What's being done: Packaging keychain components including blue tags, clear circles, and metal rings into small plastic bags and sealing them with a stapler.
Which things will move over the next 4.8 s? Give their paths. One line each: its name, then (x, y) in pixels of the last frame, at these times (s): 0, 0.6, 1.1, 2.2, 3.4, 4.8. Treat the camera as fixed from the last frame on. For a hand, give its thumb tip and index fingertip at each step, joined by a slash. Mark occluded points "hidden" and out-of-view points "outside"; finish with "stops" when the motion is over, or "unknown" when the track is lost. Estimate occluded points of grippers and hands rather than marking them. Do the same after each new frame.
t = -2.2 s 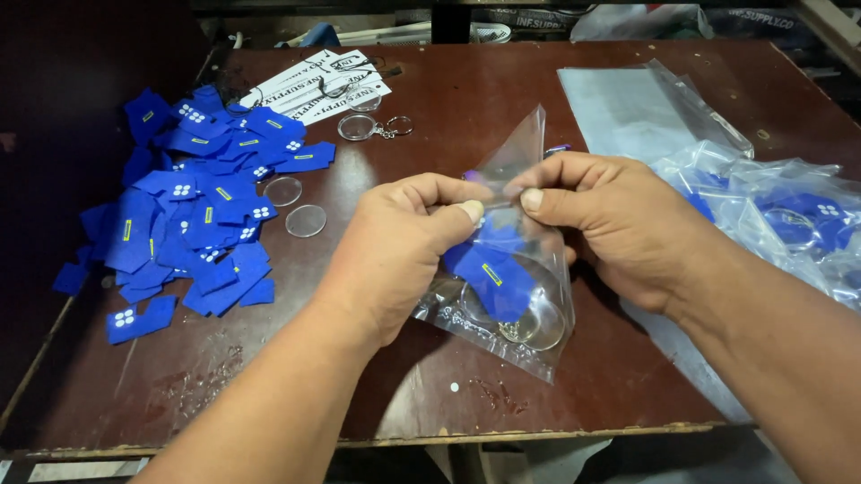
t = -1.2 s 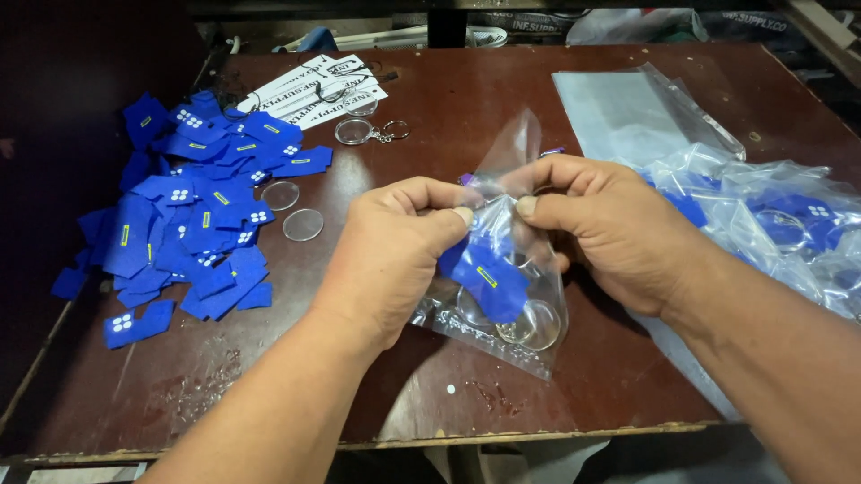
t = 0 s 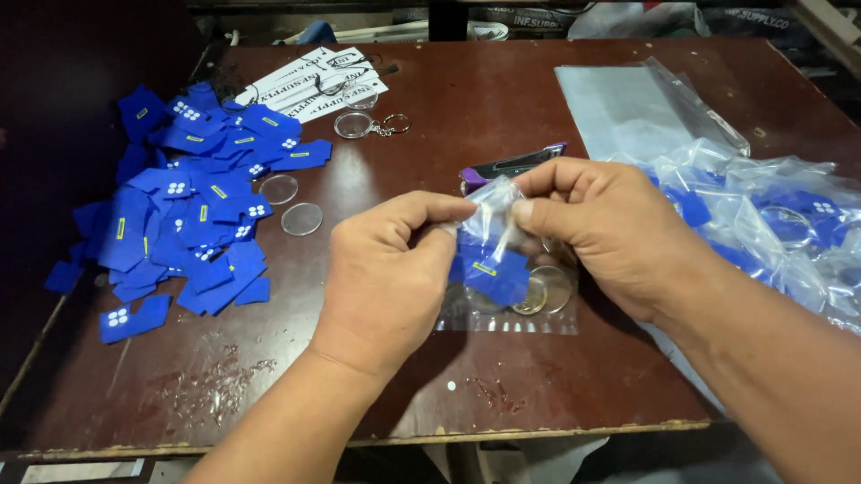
purple and metal stapler: (511, 167) (511, 167) (511, 167) (511, 167) (524, 110) (512, 131)
left hand: (441, 231)/(476, 217) (468, 220)/(474, 221) (474, 233)/(494, 204) (496, 220)/(482, 231) (459, 213)/(459, 225) (478, 224)/(474, 240)
right hand: (513, 214)/(508, 205) (508, 230)/(504, 214) (526, 219)/(516, 202) (526, 228)/(504, 224) (539, 136)/(528, 111) (511, 66)/(515, 126)

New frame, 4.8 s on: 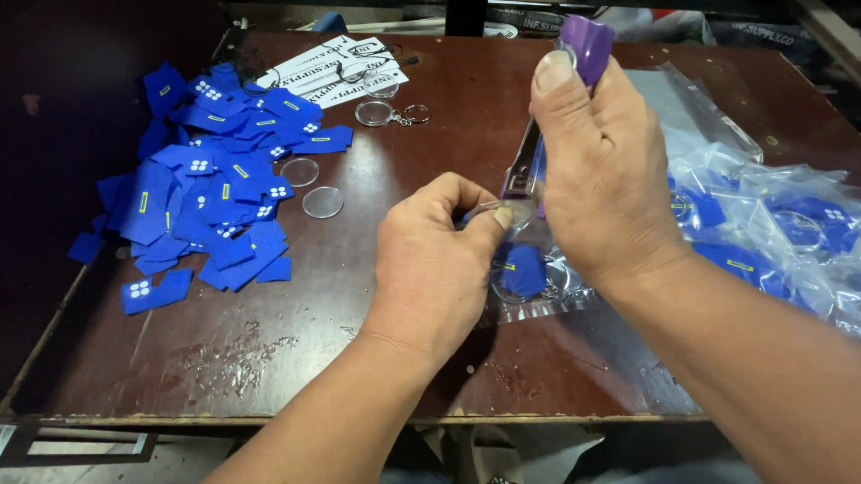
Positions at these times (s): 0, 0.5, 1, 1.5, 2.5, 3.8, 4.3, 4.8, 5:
clear bag filled with blue tags and keychain parts: (527, 266) (526, 270) (533, 285) (533, 286) (529, 270) (647, 206) stops
purple and metal stapler: (552, 118) (542, 129) (522, 146) (529, 146) (552, 102) (504, 175) stops
empty clear plastic bag: hidden hidden hidden hidden hidden hidden hidden (635, 112) (670, 97)
left hand: (502, 213)/(498, 228) (499, 217)/(495, 227) (508, 234)/(490, 229) (509, 232)/(494, 223) (475, 230)/(489, 209) (491, 226)/(499, 218) stops
right hand: (553, 55)/(549, 116) (539, 62)/(555, 136) (519, 73)/(518, 160) (537, 70)/(517, 164) (529, 60)/(543, 112) (620, 130)/(651, 139) (655, 105)/(671, 126) (642, 126)/(656, 147) (680, 69)/(677, 85)

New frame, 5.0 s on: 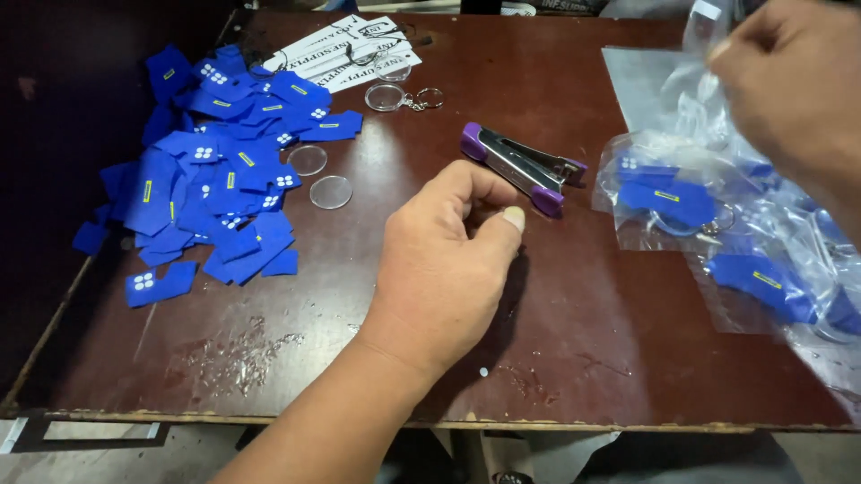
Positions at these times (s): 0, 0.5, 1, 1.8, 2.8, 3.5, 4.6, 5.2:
empty clear plastic bag: (706, 81) (609, 85) (536, 176) (524, 318) (528, 316) (536, 289) (554, 185) (548, 227)
left hand: (506, 219)/(519, 216) (488, 124)/(511, 175) (472, 130)/(471, 130) (511, 181)/(501, 220) (520, 213)/(517, 219) (523, 190)/(490, 233) (476, 187)/(486, 189) (489, 227)/(517, 176)
right hand: (720, 49)/(715, 66) (622, 104)/(618, 69) (553, 178)/(544, 175) (562, 190)/(555, 176) (565, 199)/(557, 207) (563, 213)/(555, 179) (585, 189)/(574, 212) (529, 252)/(497, 218)

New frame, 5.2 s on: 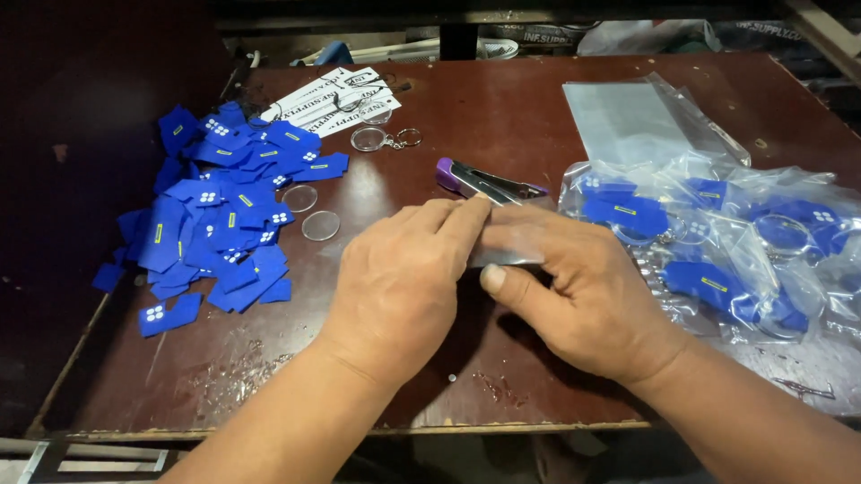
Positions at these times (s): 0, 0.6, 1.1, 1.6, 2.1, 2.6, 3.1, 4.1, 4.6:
purple and metal stapler: (487, 186) (487, 186) (487, 186) (487, 186) (487, 186) (487, 186) (487, 186) (504, 115) (524, 117)
empty clear plastic bag: (504, 249) (462, 204) (465, 211) (482, 262) (482, 280) (485, 270) (492, 274) (492, 274) (487, 285)
clear round keychain with metal ring: (382, 138) (382, 138) (382, 138) (382, 138) (382, 138) (380, 143) (419, 147) (415, 152) (409, 164)
left hand: (457, 251)/(477, 205) (453, 193)/(465, 237) (458, 211)/(460, 215) (426, 190)/(435, 217) (444, 220)/(436, 243) (447, 219)/(437, 244) (443, 220)/(440, 248) (443, 223)/(437, 257) (443, 223)/(436, 255)
right hand: (485, 272)/(457, 243) (500, 188)/(489, 153) (471, 157)/(470, 163) (492, 193)/(493, 213) (468, 122)/(456, 120) (404, 153)/(418, 141) (451, 145)/(441, 138) (514, 129)/(513, 112) (439, 170)/(440, 154)

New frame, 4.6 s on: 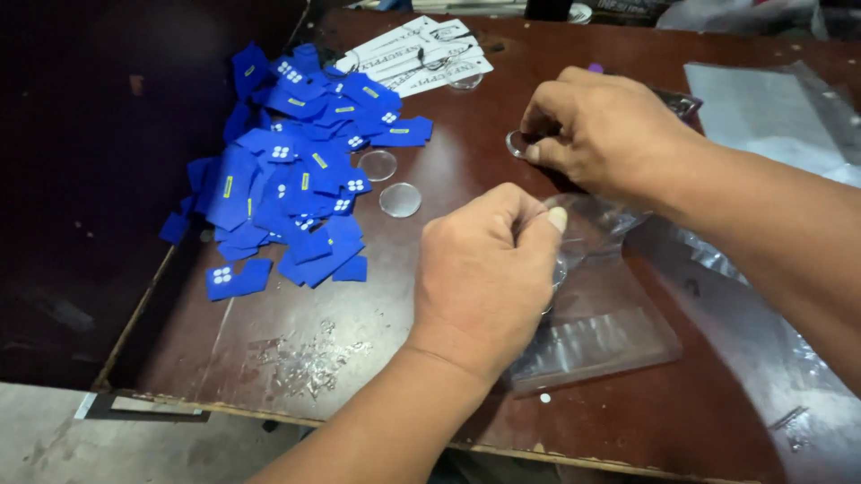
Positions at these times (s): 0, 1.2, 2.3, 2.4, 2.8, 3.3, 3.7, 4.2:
empty clear plastic bag: (599, 298) (602, 302) (585, 252) (585, 248) (598, 264) (611, 244) (610, 257) (598, 245)
clear round keychain with metal ring: (522, 144) (585, 180) (769, 110) (746, 150) (753, 157) (765, 158) (776, 164) (743, 152)
left hand: (552, 218)/(539, 254) (543, 225)/(550, 242) (517, 193)/(524, 220) (516, 185)/(526, 212) (546, 190)/(552, 210) (566, 197)/(580, 199) (557, 199)/(572, 204) (546, 201)/(563, 201)
right hand: (530, 151)/(532, 132) (601, 147)/(586, 158) (754, 64)/(736, 70) (727, 115)/(704, 109) (681, 158)/(697, 135) (680, 170)/(691, 170) (671, 174)/(670, 170) (698, 170)/(696, 146)

